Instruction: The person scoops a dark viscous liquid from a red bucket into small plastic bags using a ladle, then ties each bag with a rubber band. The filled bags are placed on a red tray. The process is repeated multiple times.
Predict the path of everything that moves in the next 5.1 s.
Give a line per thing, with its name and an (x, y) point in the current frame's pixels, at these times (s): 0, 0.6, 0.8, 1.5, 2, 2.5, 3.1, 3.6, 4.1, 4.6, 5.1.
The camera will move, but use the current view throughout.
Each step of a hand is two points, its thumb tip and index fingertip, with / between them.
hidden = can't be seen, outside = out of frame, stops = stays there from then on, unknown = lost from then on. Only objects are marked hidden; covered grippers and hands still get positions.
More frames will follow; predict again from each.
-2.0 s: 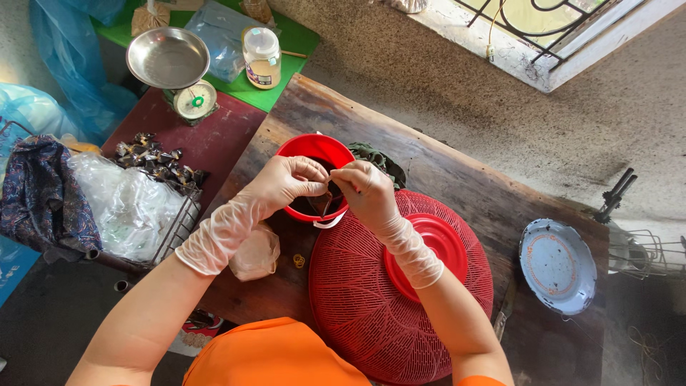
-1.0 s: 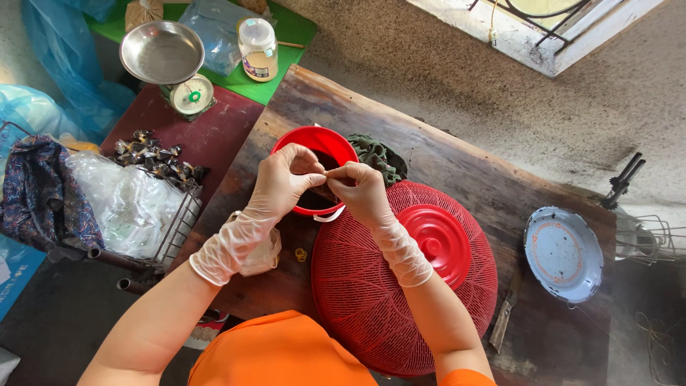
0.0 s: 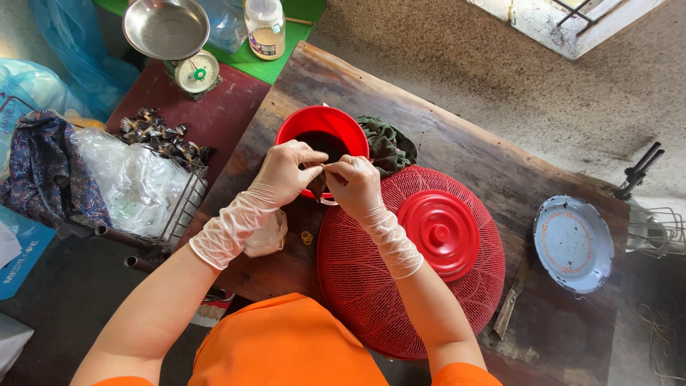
small clear plastic bag: (317, 183) (316, 180) (311, 180) (292, 190) (297, 198) (323, 197) (325, 206) (340, 169) (354, 217) (316, 169) (316, 153)
yellow rubber band: hidden hidden hidden hidden (314, 238) hidden hidden (349, 167) (366, 214) (325, 162) (329, 149)
left hand: (320, 168)/(323, 156) (317, 172)/(315, 165) (309, 174)/(301, 167) (290, 181)/(288, 175) (296, 187)/(293, 182) (321, 190)/(325, 182) (319, 199)/(320, 189) (342, 156)/(333, 153) (352, 212)/(357, 204) (314, 157)/(307, 148) (313, 139)/(301, 135)
right hand: (328, 173)/(329, 169) (323, 176)/(324, 174) (331, 188)/(335, 187) (314, 233)/(313, 234) (322, 225)/(318, 217) (328, 176)/(333, 159) (325, 178)/(324, 168) (372, 176)/(370, 196) (355, 209)/(348, 210) (338, 160)/(331, 172) (344, 155)/(332, 160)

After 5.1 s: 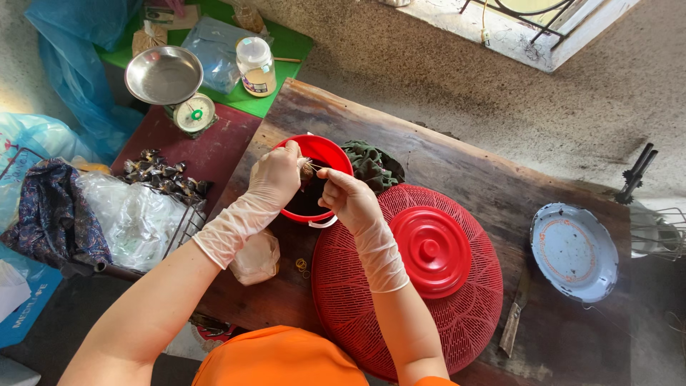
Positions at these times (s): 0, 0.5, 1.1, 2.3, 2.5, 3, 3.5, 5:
small clear plastic bag: (307, 172) (308, 176) (321, 169) (316, 185) (312, 189) (314, 195) (275, 185) (261, 186)
left hand: (304, 158)/(292, 156) (303, 166)/(306, 168) (311, 173)/(319, 172) (313, 177)/(311, 177) (305, 177)/(305, 176) (267, 160)/(267, 147) (278, 179)/(282, 167) (231, 214)/(236, 220)
right hand: (331, 170)/(320, 176) (320, 180)/(316, 168) (324, 181)/(322, 175) (330, 179)/(321, 162) (313, 175)/(314, 158) (317, 179)/(315, 179) (325, 171)/(315, 172) (263, 244)/(261, 238)

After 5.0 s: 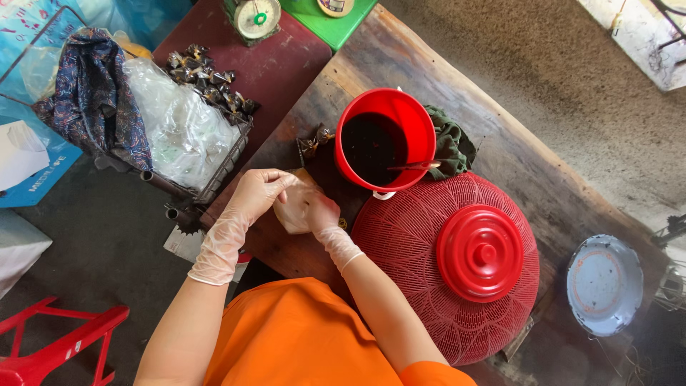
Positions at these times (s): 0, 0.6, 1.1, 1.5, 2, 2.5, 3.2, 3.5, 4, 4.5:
small clear plastic bag: (299, 195) (333, 215) (370, 228) (406, 245) (382, 227) (370, 184) (409, 193) (423, 222) (442, 222) (450, 216)
left hand: (292, 179)/(293, 185) (335, 188)/(337, 170) (389, 221)/(389, 205) (428, 224)/(410, 224) (394, 211)/(390, 213) (370, 171)/(367, 177) (417, 181)/(412, 185) (449, 203)/(436, 203) (455, 209)/(444, 214) (454, 205)/(443, 216)
right hand: (305, 205)/(303, 198) (347, 207)/(340, 202) (399, 217)/(398, 203) (437, 216)/(427, 232) (455, 199)/(479, 187) (444, 165)/(446, 168) (467, 159)/(478, 141) (455, 215)/(452, 203) (469, 205)/(465, 204) (480, 204)/(478, 198)

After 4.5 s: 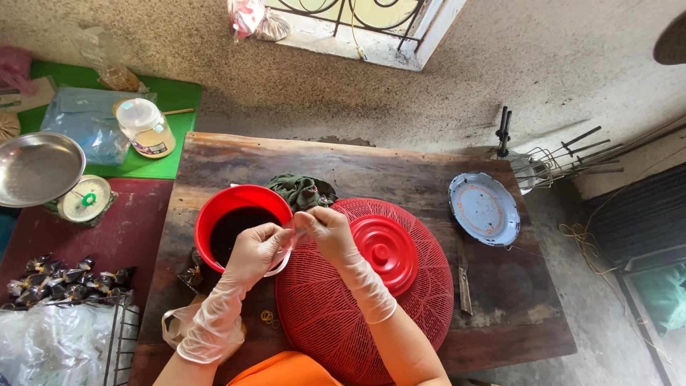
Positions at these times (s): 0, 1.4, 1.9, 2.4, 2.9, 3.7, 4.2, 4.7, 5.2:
small clear plastic bag: (289, 240) (293, 263) (298, 238) (289, 233) (279, 221) (268, 214) (262, 189) (278, 214) (272, 204)
left hand: (289, 230)/(290, 242) (285, 236)/(283, 239) (293, 234)/(294, 234) (273, 213)/(279, 221) (282, 242)/(268, 229) (265, 218)/(267, 214) (271, 203)/(273, 195) (274, 213)/(281, 204) (255, 197)/(265, 187)
right hand: (297, 218)/(297, 214) (304, 231)/(303, 226) (308, 228)/(306, 224) (301, 229)/(297, 226) (284, 220)/(284, 218) (280, 209)/(276, 207) (275, 201)/(285, 185) (281, 206)/(284, 180) (290, 214)/(290, 214)

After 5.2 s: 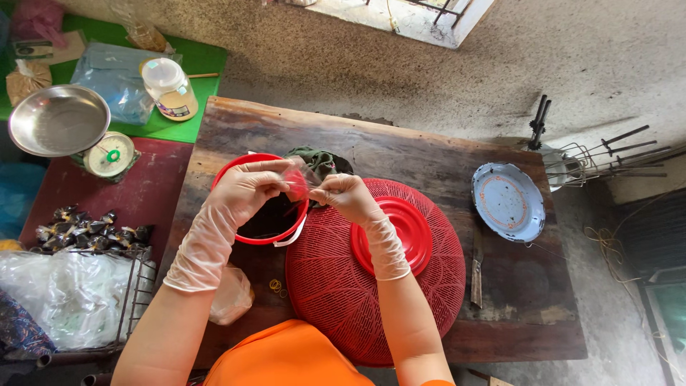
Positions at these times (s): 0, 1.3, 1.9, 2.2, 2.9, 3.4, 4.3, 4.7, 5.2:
small clear plastic bag: (296, 182) (201, 188) (211, 188) (211, 188) (213, 194) (229, 196) (255, 191) (255, 183) (247, 181)
small metal ladle: (293, 209) (273, 189) (277, 195) (277, 192) (280, 197) (286, 193) (285, 170) (279, 178) (293, 162)
left hand: (280, 174)/(290, 165) (208, 192)/(204, 178) (216, 193)/(213, 178) (218, 195)/(213, 179) (221, 203)/(218, 183) (236, 206)/(232, 186) (265, 200)/(259, 181) (264, 193)/(258, 174) (254, 190)/(246, 170)
right hand: (312, 195)/(313, 194) (281, 193)/(287, 193) (281, 192)/(283, 190) (289, 200)/(288, 189) (316, 182)/(311, 182) (332, 175)/(325, 176) (320, 195)/(315, 179) (311, 220)/(304, 208) (347, 194)/(343, 180)

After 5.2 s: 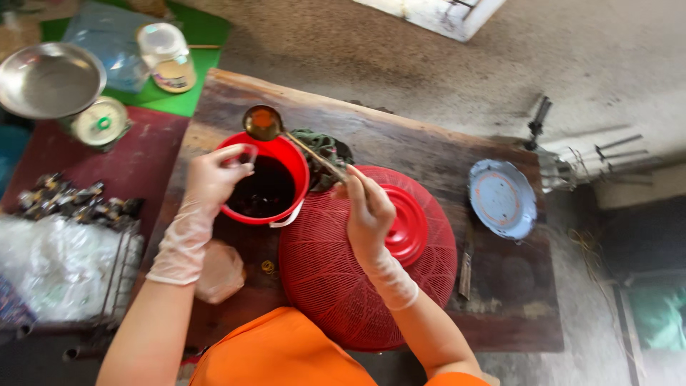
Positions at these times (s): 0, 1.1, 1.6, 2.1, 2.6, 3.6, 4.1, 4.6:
small clear plastic bag: (243, 159) (292, 183) (315, 201) (328, 202) (363, 216) (378, 237) stops
small metal ladle: (295, 143) (262, 162) stops
left hand: (250, 169)/(243, 148) (283, 182)/(290, 173) (306, 194)/(312, 191) (329, 185)/(326, 181) (362, 203)/(362, 196) (376, 219)/(378, 215) (377, 232)/(383, 223) (375, 217)/(377, 212)
right hand: (352, 181)/(349, 166) (301, 180)/(296, 183) (328, 191)/(325, 189) (338, 210)/(343, 201) (384, 216)/(384, 213) (398, 233)/(397, 232) (396, 232)/(392, 230) (394, 235)/(393, 228)

